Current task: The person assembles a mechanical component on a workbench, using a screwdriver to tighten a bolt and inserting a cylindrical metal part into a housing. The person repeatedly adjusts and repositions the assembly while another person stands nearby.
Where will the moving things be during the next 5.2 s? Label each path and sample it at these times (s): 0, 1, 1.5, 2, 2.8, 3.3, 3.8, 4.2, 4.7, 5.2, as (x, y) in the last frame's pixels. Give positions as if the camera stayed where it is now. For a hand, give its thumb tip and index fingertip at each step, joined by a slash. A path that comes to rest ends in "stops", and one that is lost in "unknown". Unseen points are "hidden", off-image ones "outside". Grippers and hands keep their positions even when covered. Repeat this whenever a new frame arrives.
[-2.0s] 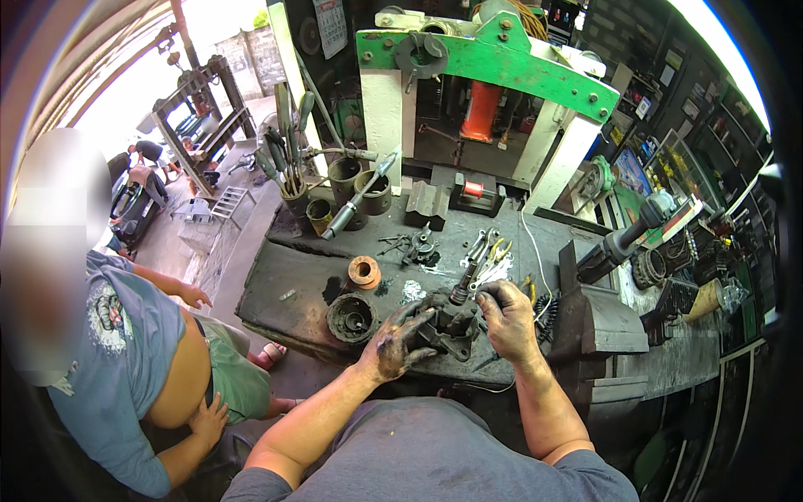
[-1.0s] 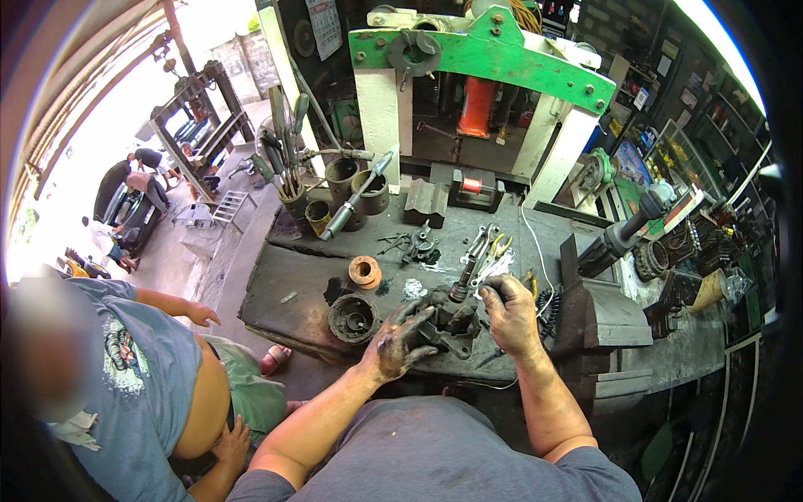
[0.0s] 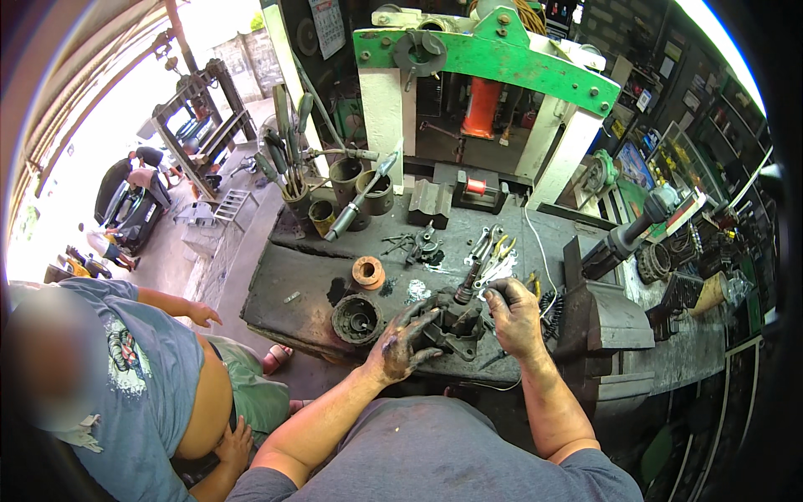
left hand: (434, 354)/(440, 310) (434, 354)/(437, 312) (434, 354)/(438, 312) (438, 360)/(423, 322) (434, 355)/(432, 318) (423, 353)/(430, 317) (426, 328)/(433, 316) (432, 348)/(427, 310) (441, 345)/(438, 311) (426, 354)/(429, 318)
right hand: (488, 292)/(489, 292) (484, 293)/(486, 289) (485, 291)/(486, 289) (489, 290)/(489, 289) (491, 288)/(492, 287) (484, 311)/(478, 298) (486, 310)/(489, 299) (486, 310)/(487, 297) (491, 301)/(490, 290) (486, 303)/(482, 295)

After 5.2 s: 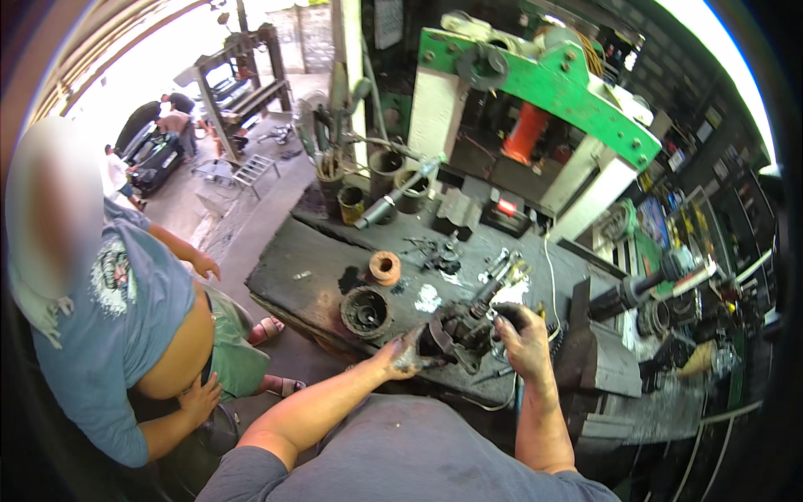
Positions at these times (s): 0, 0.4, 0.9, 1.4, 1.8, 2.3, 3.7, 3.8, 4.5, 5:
left hand: (424, 359)/(435, 325) (426, 361)/(428, 324) (422, 335)/(432, 328) (422, 328)/(433, 316) (377, 306)/(399, 256) (420, 354)/(443, 314) (437, 335)/(463, 308) (439, 337)/(463, 309) (428, 347)/(448, 316) (429, 346)/(449, 318)
right hand: (498, 321)/(495, 313) (501, 317)/(500, 315) (503, 316)/(506, 317) (508, 313)/(508, 311) (550, 312)/(544, 268) (507, 340)/(503, 324) (530, 325)/(525, 309) (527, 327)/(522, 312) (501, 317)/(502, 316) (525, 320)/(525, 306)

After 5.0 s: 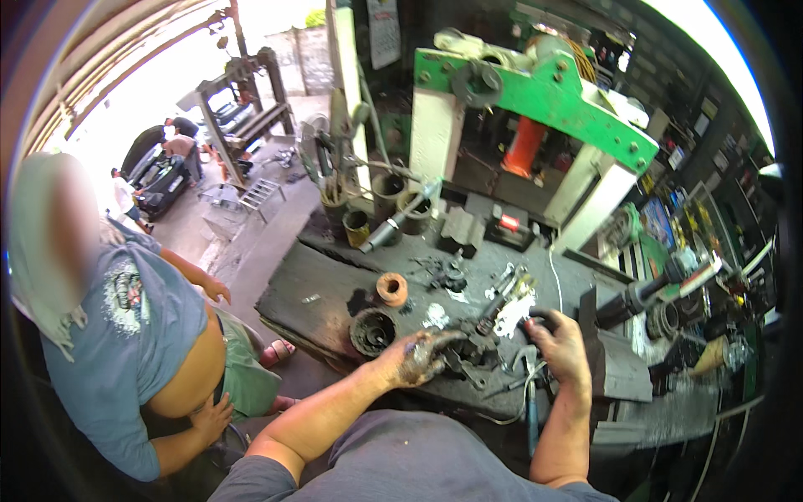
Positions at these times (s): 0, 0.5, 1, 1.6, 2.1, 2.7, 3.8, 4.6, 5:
left hand: (437, 363)/(456, 334) (398, 390)/(401, 369) (350, 451)/(345, 451) (333, 439)/(328, 442) (323, 468)/(318, 472) (332, 462)/(326, 464) (323, 469)/(317, 463) (328, 470)/(324, 468) (327, 470)/(322, 469)
right hand: (531, 332)/(531, 319) (571, 357)/(575, 336) (560, 359)/(560, 346) (559, 350)/(558, 341) (562, 347)/(565, 339) (562, 343)/(568, 334) (558, 351)/(565, 343) (561, 345)/(568, 336) (562, 342)/(567, 334)

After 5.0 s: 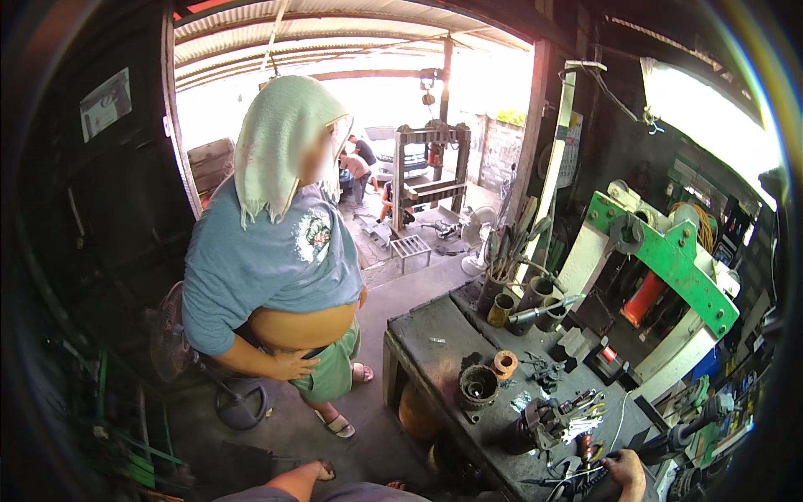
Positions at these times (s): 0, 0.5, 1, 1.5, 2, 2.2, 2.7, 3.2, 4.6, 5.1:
left hand: (327, 476)/(322, 472) (333, 476)/(328, 476) (333, 477)/(329, 477) (329, 477)/(328, 477) (323, 467)/(321, 464) (322, 463)/(324, 460) (332, 440)/(334, 441) (468, 448)/(483, 405) (511, 433)/(537, 402) (512, 432)/(536, 402)

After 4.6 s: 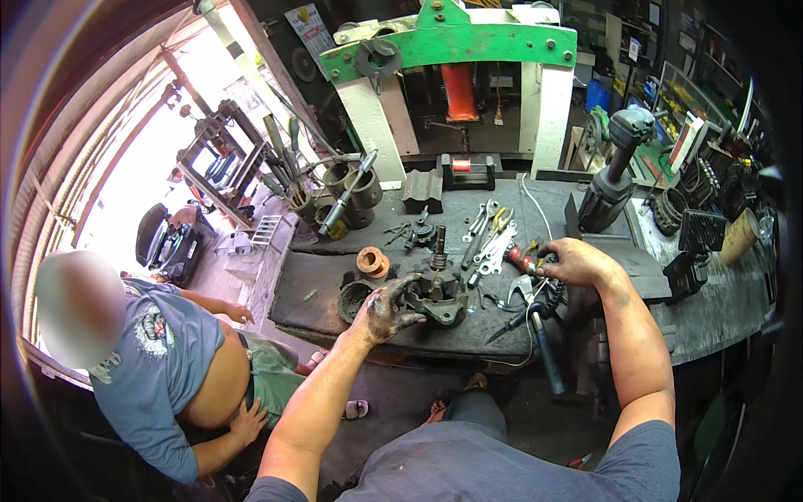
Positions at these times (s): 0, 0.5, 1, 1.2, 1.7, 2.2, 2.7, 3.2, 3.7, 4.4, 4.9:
left hand: (423, 321)/(417, 275) (422, 320)/(416, 275) (422, 321)/(418, 276) (422, 320)/(417, 275) (422, 322)/(419, 277) (402, 284)/(415, 276) (426, 305)/(428, 266) (434, 307)/(427, 266) (428, 307)/(428, 267) (426, 302)/(427, 272) (429, 313)/(424, 275)

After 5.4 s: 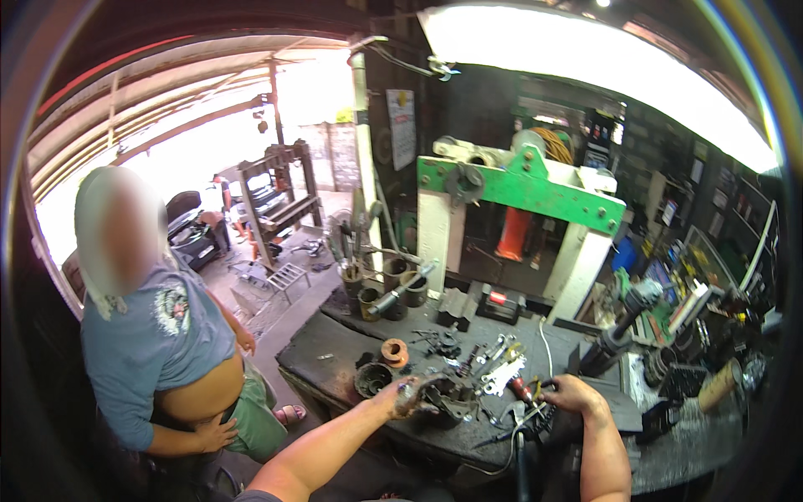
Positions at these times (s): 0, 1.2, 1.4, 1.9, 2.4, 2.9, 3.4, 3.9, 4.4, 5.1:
yellow-handled pliers: (536, 390) (536, 390) (536, 390) (536, 390) (536, 390) (536, 390) (536, 390) (536, 390) (532, 383) (520, 409)
left hand: (435, 408)/(440, 378) outside/(315, 487) outside outside/(315, 501) (325, 501)/(315, 498) (330, 476)/(326, 470) (454, 384)/(460, 366) (446, 389)/(448, 377) (420, 389)/(422, 375) (451, 391)/(457, 377)
right hand: (539, 399)/(543, 390) (544, 393)/(551, 385) (549, 384)/(551, 374) (553, 387)/(556, 382) (549, 390)/(556, 382) (543, 392)/(544, 381) (542, 393)/(546, 381) (531, 419)/(538, 405) (522, 392)/(538, 393) (502, 422)/(510, 421)

